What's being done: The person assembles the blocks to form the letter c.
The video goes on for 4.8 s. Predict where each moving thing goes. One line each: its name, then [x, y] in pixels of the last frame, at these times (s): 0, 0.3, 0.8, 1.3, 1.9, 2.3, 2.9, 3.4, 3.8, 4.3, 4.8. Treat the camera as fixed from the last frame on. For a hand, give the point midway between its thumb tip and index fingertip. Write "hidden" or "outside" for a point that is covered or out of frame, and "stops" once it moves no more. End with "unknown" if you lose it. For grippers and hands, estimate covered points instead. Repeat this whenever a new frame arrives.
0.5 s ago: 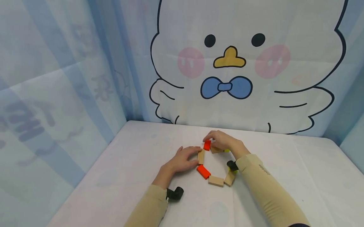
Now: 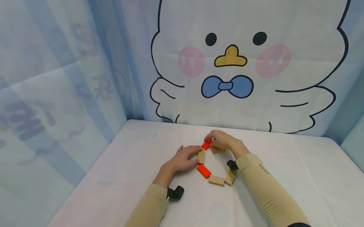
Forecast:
plain wooden block: [217, 150] [217, 150] [217, 150] [217, 150] [217, 150] [217, 150] [217, 149] [218, 149] [220, 147] [220, 144] [219, 142]
right hand: [207, 143] [208, 143] [208, 143] [208, 143] [210, 141] [213, 143] [216, 149] [219, 148] [220, 148] [221, 145] [219, 142]

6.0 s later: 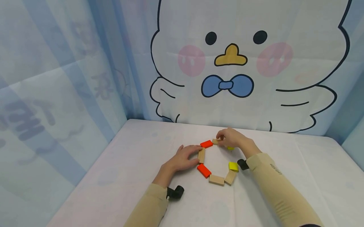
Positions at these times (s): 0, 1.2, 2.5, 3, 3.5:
right hand: [218, 141] [228, 141] [227, 145] stops

